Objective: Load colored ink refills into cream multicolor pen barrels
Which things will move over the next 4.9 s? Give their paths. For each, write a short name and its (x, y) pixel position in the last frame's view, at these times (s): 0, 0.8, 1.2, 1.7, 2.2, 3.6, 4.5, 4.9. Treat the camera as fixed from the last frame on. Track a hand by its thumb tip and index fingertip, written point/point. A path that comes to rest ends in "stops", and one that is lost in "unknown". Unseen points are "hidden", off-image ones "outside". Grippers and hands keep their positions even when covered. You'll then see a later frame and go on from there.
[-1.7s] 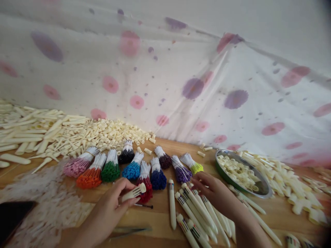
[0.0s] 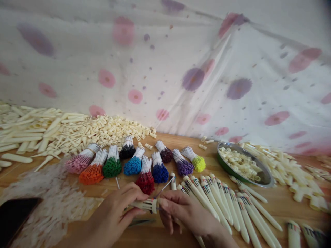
cream multicolor pen barrel: (141, 205) (138, 201) (139, 202) (138, 199) (135, 196) (137, 197) (130, 187) (132, 191)
yellow ink refill: hidden hidden hidden hidden hidden (192, 158) (163, 183) (160, 192)
left hand: (137, 208)/(147, 202) (139, 204)/(145, 198) (138, 205)/(147, 198) (135, 199)/(146, 197) (135, 197)/(138, 196) (139, 200)/(139, 198) (131, 188)/(134, 187) (131, 192)/(139, 190)
right hand: (161, 199)/(166, 219) (163, 206)/(155, 205) (160, 204)/(152, 205) (155, 212)/(152, 209) (165, 186)/(161, 184) (191, 163)/(191, 162) (185, 189)/(185, 197) (179, 192)/(180, 203)

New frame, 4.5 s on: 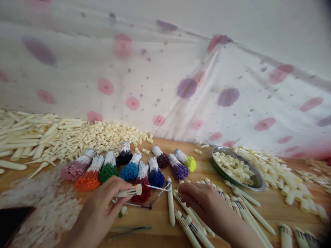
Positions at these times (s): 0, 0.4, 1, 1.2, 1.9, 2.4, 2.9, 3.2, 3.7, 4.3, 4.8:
cream multicolor pen barrel: (127, 192) (128, 196) (130, 201) (131, 203) (132, 203) (130, 199) (129, 199) (129, 199) (130, 200) (132, 201) (126, 192)
yellow ink refill: (159, 188) (156, 197) (157, 201) (157, 201) (151, 202) (150, 199) (147, 198) (146, 199) hidden hidden hidden
left hand: (127, 194)/(131, 192) (127, 198)/(135, 195) (128, 200)/(137, 197) (128, 202)/(138, 199) (129, 200)/(139, 200) (127, 198)/(136, 197) (128, 197)/(136, 196) (127, 197)/(137, 196) (128, 199)/(137, 198) (129, 199)/(138, 199) (130, 196)/(131, 192)
right hand: (180, 193)/(180, 202) (175, 196)/(176, 207) (177, 202)/(177, 214) (180, 202)/(177, 214) (154, 201)/(153, 207) (155, 199)/(148, 201) (152, 196)/(149, 198) (150, 198)/(145, 201) (149, 199)/(140, 200) (147, 201)/(141, 203) (160, 190)/(154, 184)

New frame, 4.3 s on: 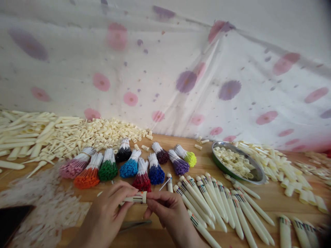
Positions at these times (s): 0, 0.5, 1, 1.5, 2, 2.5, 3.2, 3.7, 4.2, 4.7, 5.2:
cream multicolor pen barrel: (131, 198) (125, 189) (99, 169) (80, 164) (109, 191) (120, 192) (123, 195) (122, 196) (121, 191) stops
metal tweezers: (133, 225) (133, 225) (133, 225) (139, 208) (145, 189) (139, 201) (140, 201) (137, 201) (139, 198) stops
left hand: (128, 196)/(137, 196) (129, 193)/(130, 189) (105, 173)/(100, 166) (89, 168)/(83, 161) (118, 196)/(115, 188) (125, 199)/(122, 189) (127, 204)/(126, 193) (127, 204)/(125, 194) (125, 194)/(121, 187) (126, 194)/(122, 189) (126, 196)/(129, 186)
right hand: (146, 198)/(140, 200) (160, 186)/(154, 181) (171, 187)/(173, 193) (129, 220)/(130, 211) (157, 192)/(152, 189) (147, 201)/(145, 203) (149, 199)/(146, 203) (150, 199)/(143, 206) (151, 201)/(147, 203) (148, 202)/(145, 207) (152, 196)/(149, 204)

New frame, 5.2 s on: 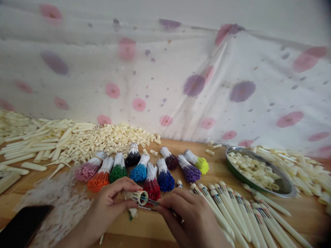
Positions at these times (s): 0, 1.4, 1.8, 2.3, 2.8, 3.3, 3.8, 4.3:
cream multicolor pen barrel: (133, 196) (113, 175) (113, 174) (128, 194) (132, 199) (134, 203) (134, 212) (141, 210)
metal tweezers: (151, 205) (145, 220) (145, 224) (145, 235) stops
cream pen plunger cap: (133, 212) (133, 212) (129, 208) (162, 191) (147, 212) (144, 213) (151, 212) (155, 204)
left hand: (137, 201)/(140, 192) (117, 176)/(114, 174) (117, 177)/(117, 170) (129, 196)/(135, 191) (135, 201)/(135, 198) (137, 209)/(139, 204) (138, 220)/(142, 212) (140, 212)/(147, 209)
right hand: (163, 204)/(160, 212) (150, 226)/(151, 218) (139, 212)/(137, 210) (173, 196)/(167, 188) (153, 222)/(153, 216) (147, 221)/(147, 216) (148, 230)/(160, 217) (156, 188)/(159, 213)

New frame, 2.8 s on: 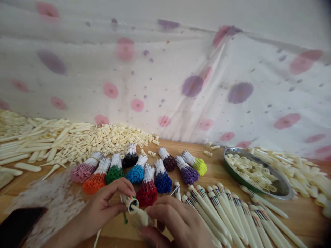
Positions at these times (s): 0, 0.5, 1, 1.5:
cream multicolor pen barrel: (128, 201) (129, 206) (129, 215) (137, 212)
cream pen plunger cap: (141, 216) (137, 216) (143, 216) (150, 207)
left hand: (130, 203)/(131, 200) (133, 212)/(134, 206) (133, 223)/(138, 215) (135, 215)/(143, 211)
right hand: (147, 226)/(148, 219) (142, 224)/(142, 219) (142, 234)/(156, 220) (152, 190)/(155, 215)

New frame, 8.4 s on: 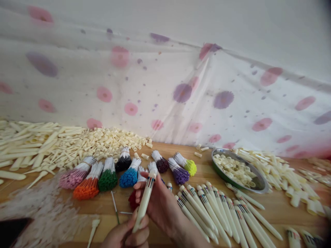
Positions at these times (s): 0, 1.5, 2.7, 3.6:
cream multicolor pen barrel: (144, 203) (185, 187) hidden hidden
cream pen plunger cap: (153, 172) (187, 165) hidden hidden
left hand: (137, 215)/(137, 231) (119, 190)/(120, 180) (29, 162)/(31, 155) unknown
right hand: (158, 174)/(142, 175) (180, 171)/(180, 166) (98, 221)/(100, 233) (93, 240)/(100, 236)

